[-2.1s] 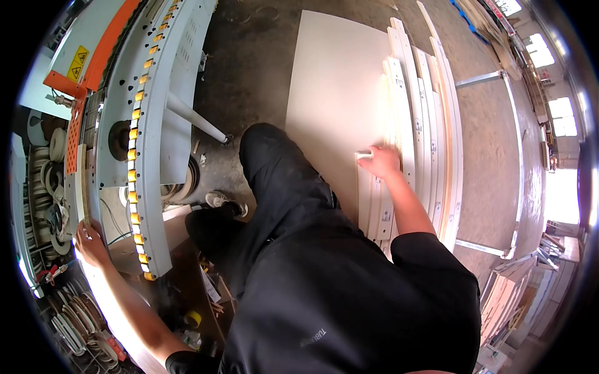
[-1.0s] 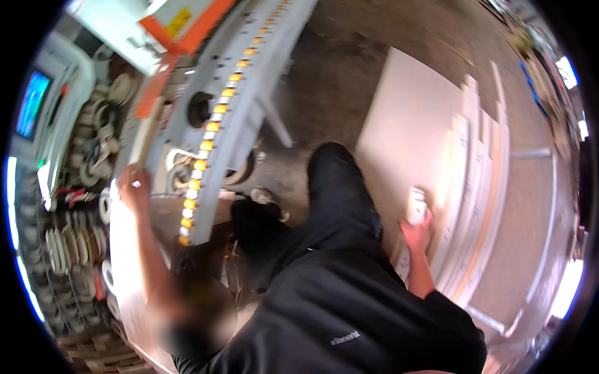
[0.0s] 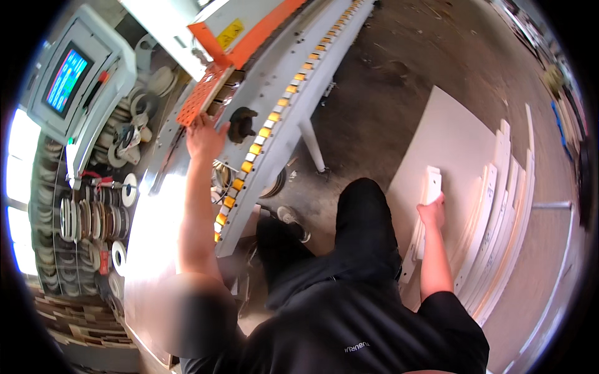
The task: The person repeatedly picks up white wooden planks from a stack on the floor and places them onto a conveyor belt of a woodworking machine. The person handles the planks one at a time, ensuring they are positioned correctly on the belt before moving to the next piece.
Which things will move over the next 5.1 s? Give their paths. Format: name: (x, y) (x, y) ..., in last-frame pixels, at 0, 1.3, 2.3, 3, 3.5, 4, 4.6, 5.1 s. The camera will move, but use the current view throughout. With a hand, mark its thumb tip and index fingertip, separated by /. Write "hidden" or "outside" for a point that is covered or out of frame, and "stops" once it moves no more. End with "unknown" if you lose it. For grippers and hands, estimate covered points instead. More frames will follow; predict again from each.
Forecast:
short white wooden plank: (430, 208) (428, 199) (283, 204) (189, 142) (183, 142) (182, 145) (211, 97) hidden
left hand: (224, 124)/(200, 112) (247, 224)/(243, 210) (250, 249)/(241, 237) (175, 175)/(173, 167) (178, 179)/(170, 166) (191, 186)/(173, 171) (213, 134)/(196, 122) (205, 149)/(195, 130)
right hand: (421, 205)/(440, 193) (424, 215)/(421, 212) (391, 192)/(385, 186) (353, 218)/(354, 220) (351, 217)/(353, 219) (350, 215)/(351, 216) (350, 217)/(352, 217) (413, 224)/(432, 214)

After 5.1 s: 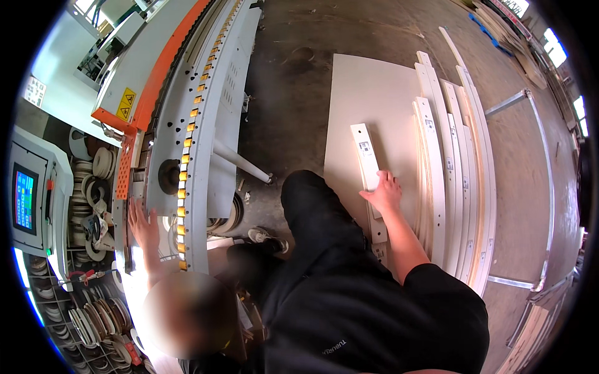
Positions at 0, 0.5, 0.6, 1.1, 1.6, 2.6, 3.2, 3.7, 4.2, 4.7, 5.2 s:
short white wooden plank: (369, 170) (362, 157) (350, 164) (288, 215) (169, 208) (129, 212) stops
short white wooden plank: hidden (370, 178) (370, 178) (370, 178) (370, 178) (370, 178) (371, 182) (372, 148) (371, 155) (368, 156) (365, 143)
left hand: (152, 211)/(137, 198) (217, 233)/(210, 221) (265, 242)/(256, 223) (274, 266)/(262, 253) (180, 268)/(165, 257) (137, 243)/(130, 236) (139, 254)/(131, 244) stops
right hand: (366, 190)/(379, 172) (355, 182)/(358, 167) (331, 199)/(333, 173) (315, 181)/(314, 168) (303, 203)/(299, 191) (297, 212)/(297, 203) (376, 188)/(389, 180) (369, 178)/(387, 161) (366, 186)/(386, 170) (366, 187)/(384, 171) (365, 176)/(380, 160)

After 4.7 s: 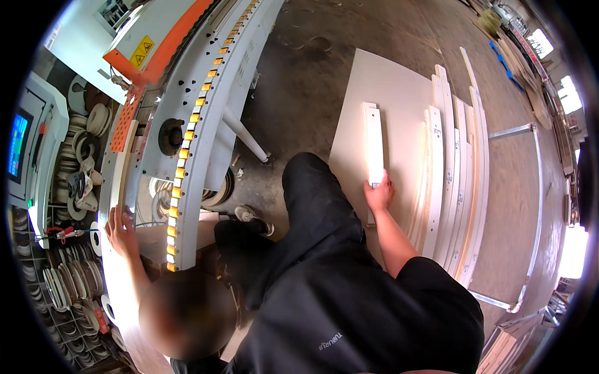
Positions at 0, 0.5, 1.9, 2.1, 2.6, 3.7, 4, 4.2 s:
short white wooden plank: (122, 166) (121, 168) (140, 125) hidden hidden hidden hidden hidden
short white wooden plank: (375, 151) (374, 139) (373, 135) (375, 135) (374, 141) (363, 148) (359, 155) (360, 155)
air blow gun with hose: (67, 232) (67, 232) (67, 232) (67, 232) (73, 231) (205, 278) (200, 268) (160, 325)
left hand: (122, 215)/(116, 206) (126, 215)/(119, 205) (145, 162)/(130, 153) (101, 205)/(96, 202) (67, 227)/(71, 229) (211, 288)/(195, 283) (209, 283)/(195, 277) (172, 338)/(159, 334)
right hand: (366, 182)/(386, 169) (367, 171)/(384, 158) (367, 170)/(385, 156) (372, 171)/(390, 157) (373, 177)/(389, 161) (361, 184)/(378, 167) (359, 191)/(375, 173) (360, 192)/(375, 174)

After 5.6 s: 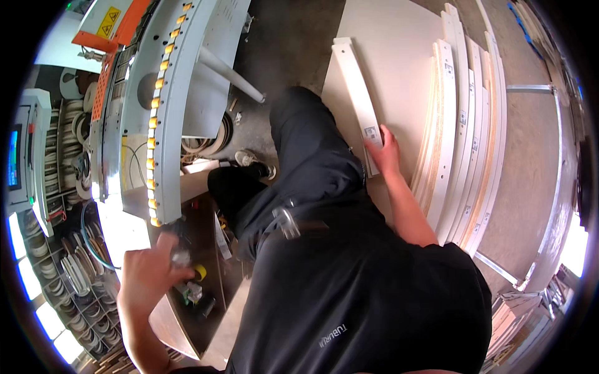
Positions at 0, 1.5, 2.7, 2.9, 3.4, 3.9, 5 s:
short white wooden plank: (359, 95) (373, 95) (364, 88) (366, 88) (359, 85) (355, 83) (170, 103)
air blow gun with hose: (180, 258) (253, 153) (67, 232) (63, 232) (64, 209) stops
left hand: (184, 265)/(166, 243) (258, 172)/(251, 161) (67, 229)/(65, 230) (63, 229)/(62, 230) (65, 217)/(66, 212) (83, 212)/(81, 212) (157, 183)/(140, 172)
right hand: (368, 140)/(382, 126) (373, 148)/(386, 132) (377, 136)/(388, 121) (378, 137)/(390, 121) (374, 125)/(386, 111) (370, 111)/(382, 94) (282, 156)/(280, 132)

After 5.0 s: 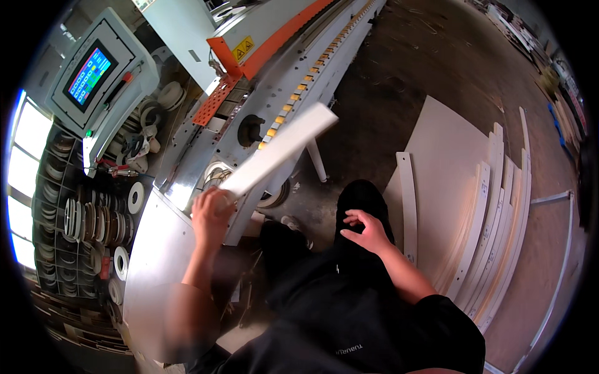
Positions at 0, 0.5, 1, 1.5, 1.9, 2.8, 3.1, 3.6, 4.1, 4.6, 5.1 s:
short white wooden plank: (273, 154) (200, 146) (201, 135) (208, 121) (210, 116) (225, 100) hidden hidden hidden hidden hidden
white wooden plank with holes: (409, 206) (409, 206) (409, 206) (409, 206) (409, 206) (411, 206) (443, 154) (402, 218) (241, 152) (191, 153) (188, 155)
left hand: (231, 210)/(223, 194) (183, 183)/(180, 177) (190, 158)/(189, 154) (191, 149)/(190, 144) (195, 143)/(195, 140) (197, 150)/(192, 142) (254, 171)/(253, 157) (344, 243)/(344, 225) (219, 199)/(209, 187) (186, 176)/(183, 172) (185, 170)/(182, 171)
right hand: (342, 233)/(347, 214) (344, 233)/(346, 220) (341, 230)/(343, 219) (343, 231)/(345, 220) (346, 232)/(348, 223) (405, 219)/(417, 211) (418, 194)/(435, 184) (371, 241)/(380, 205) (349, 239)/(355, 217) (350, 232)/(355, 210) (348, 219)/(353, 199)

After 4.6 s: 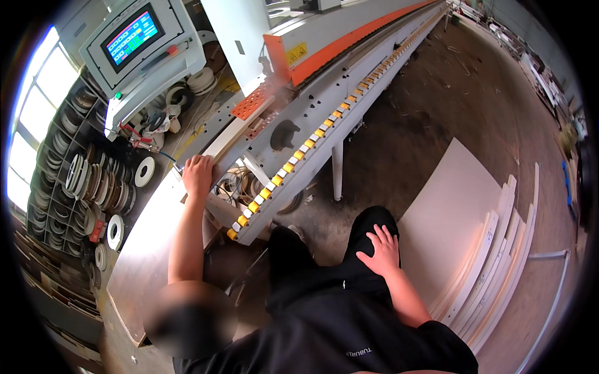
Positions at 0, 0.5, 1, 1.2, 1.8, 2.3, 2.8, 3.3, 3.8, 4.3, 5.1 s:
white wooden plank with holes: (223, 142) (221, 143) (219, 146) (216, 149) (218, 146) (221, 142) (241, 122) (249, 112) (267, 96) hidden hidden
long white wooden plank: (475, 268) (475, 268) (475, 268) (475, 268) (475, 268) (475, 268) (475, 268) (475, 268) (467, 285) (475, 242) (350, 209)
left hand: (212, 163)/(209, 159) (212, 157)/(209, 157) (216, 156)/(211, 156) (214, 155)/(210, 154) (216, 156)/(211, 156) (213, 157)/(210, 154) (234, 134)/(231, 134) (228, 132)/(225, 129) (219, 142)/(218, 141) (266, 166)/(268, 156) (278, 228)/(275, 214)
right hand: (359, 254)/(369, 234) (360, 242)/(368, 223) (335, 235)/(340, 217) (250, 273)/(235, 238) (229, 333)/(189, 287) (313, 268)/(309, 255) (362, 248)/(365, 243) (394, 248)/(398, 244) (443, 304)/(458, 309) (451, 273)/(472, 269) (359, 245)/(368, 226)

